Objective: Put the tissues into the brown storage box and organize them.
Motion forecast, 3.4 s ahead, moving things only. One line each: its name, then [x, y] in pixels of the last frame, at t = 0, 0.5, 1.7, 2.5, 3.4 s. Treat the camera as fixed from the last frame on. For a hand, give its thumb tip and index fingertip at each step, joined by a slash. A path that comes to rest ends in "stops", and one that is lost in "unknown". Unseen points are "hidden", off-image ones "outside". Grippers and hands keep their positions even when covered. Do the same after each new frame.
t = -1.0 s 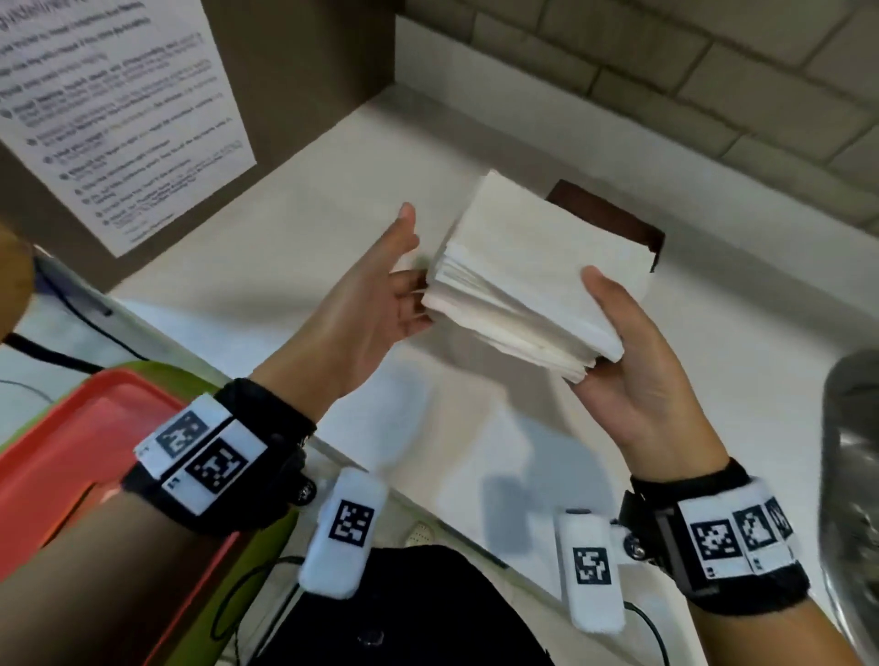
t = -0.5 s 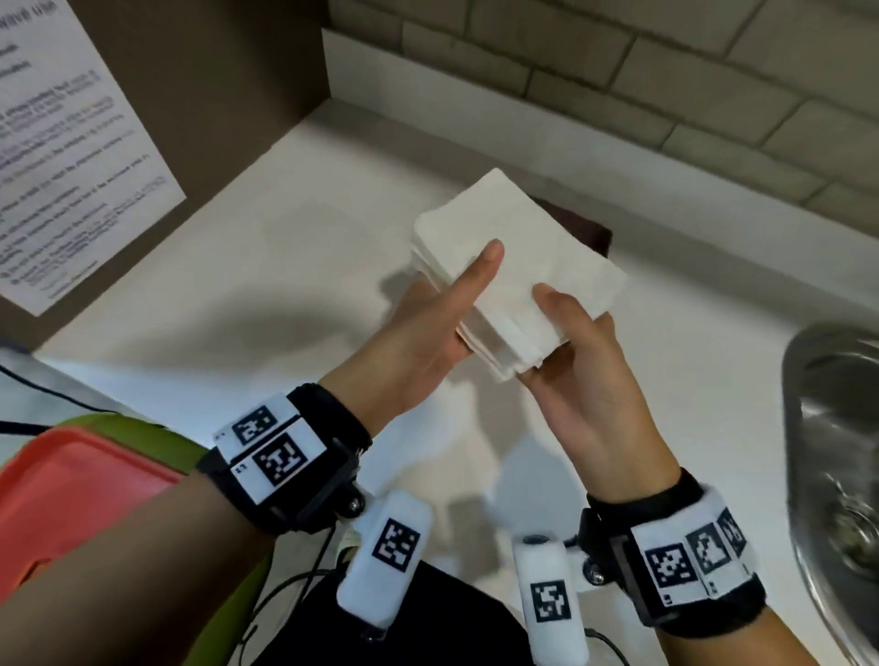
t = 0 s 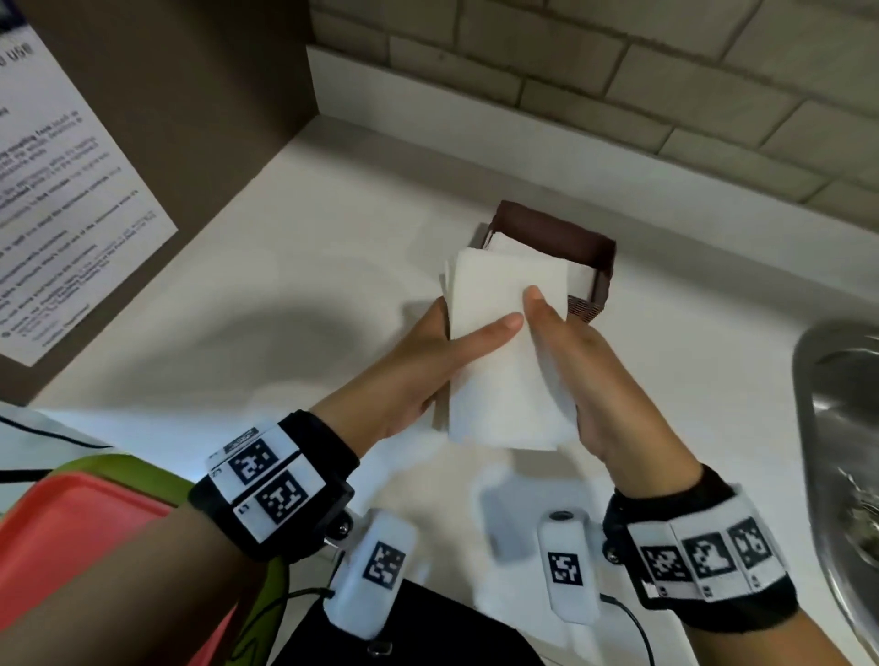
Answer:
stack of white tissues: [508, 349] [487, 352] [475, 305] [523, 332] [530, 316]
left hand: [516, 320]/[514, 300] [488, 302]/[493, 299] [441, 264]/[446, 261] [467, 299]/[468, 288] [474, 279]/[468, 273]
right hand: [528, 292]/[497, 291] [506, 296]/[493, 287] [530, 315]/[552, 306] [579, 308]/[594, 271] [577, 318]/[580, 308]

